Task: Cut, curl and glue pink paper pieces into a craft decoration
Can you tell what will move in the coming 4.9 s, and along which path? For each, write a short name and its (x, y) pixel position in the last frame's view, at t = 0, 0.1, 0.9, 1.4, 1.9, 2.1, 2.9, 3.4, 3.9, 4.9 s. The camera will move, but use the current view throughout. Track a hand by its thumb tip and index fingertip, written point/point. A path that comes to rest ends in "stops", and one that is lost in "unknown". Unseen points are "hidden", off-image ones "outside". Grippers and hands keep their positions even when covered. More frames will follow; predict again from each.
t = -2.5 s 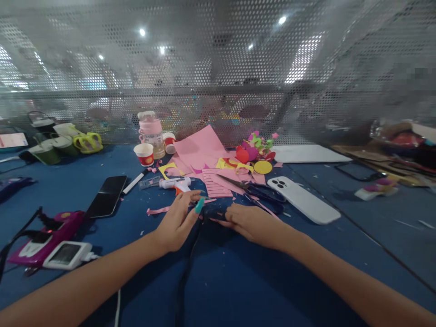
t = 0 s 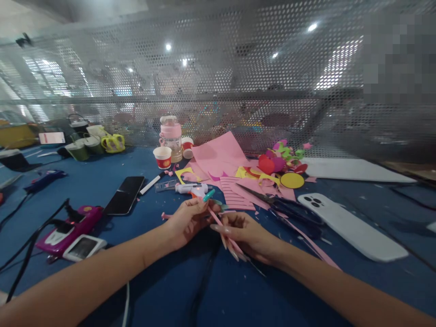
thin rolled pink paper stick: (217, 221) (217, 220) (212, 218) (213, 213) (213, 217) (214, 216) (212, 212) (213, 210) (211, 204) (224, 199)
left hand: (213, 201)/(210, 206) (214, 201)/(210, 205) (209, 196)/(200, 201) (206, 194)/(204, 193) (215, 204)/(209, 204) (218, 203)/(213, 205) (216, 203)/(211, 203) (215, 202)/(209, 200) (209, 199)/(207, 191) (221, 202)/(223, 204)
right hand: (215, 227)/(227, 233) (214, 227)/(227, 232) (222, 219)/(218, 231) (216, 224)/(217, 228) (219, 225)/(214, 229) (219, 224)/(214, 228) (231, 198)/(219, 224) (219, 221)/(222, 227) (222, 214)/(220, 216) (242, 197)/(239, 200)

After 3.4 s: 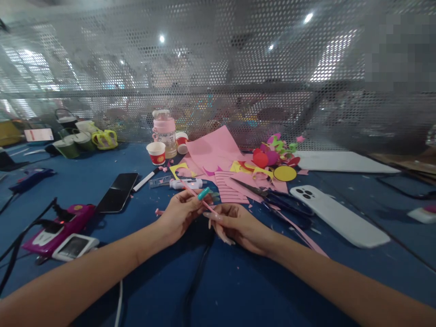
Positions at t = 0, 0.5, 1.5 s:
thin rolled pink paper stick: (206, 205) (204, 200) (217, 194)
left hand: (208, 197)/(202, 195) (202, 194)/(200, 187) (214, 197)/(215, 199)
right hand: (211, 216)/(214, 222) (215, 209)/(213, 211) (234, 192)/(231, 194)

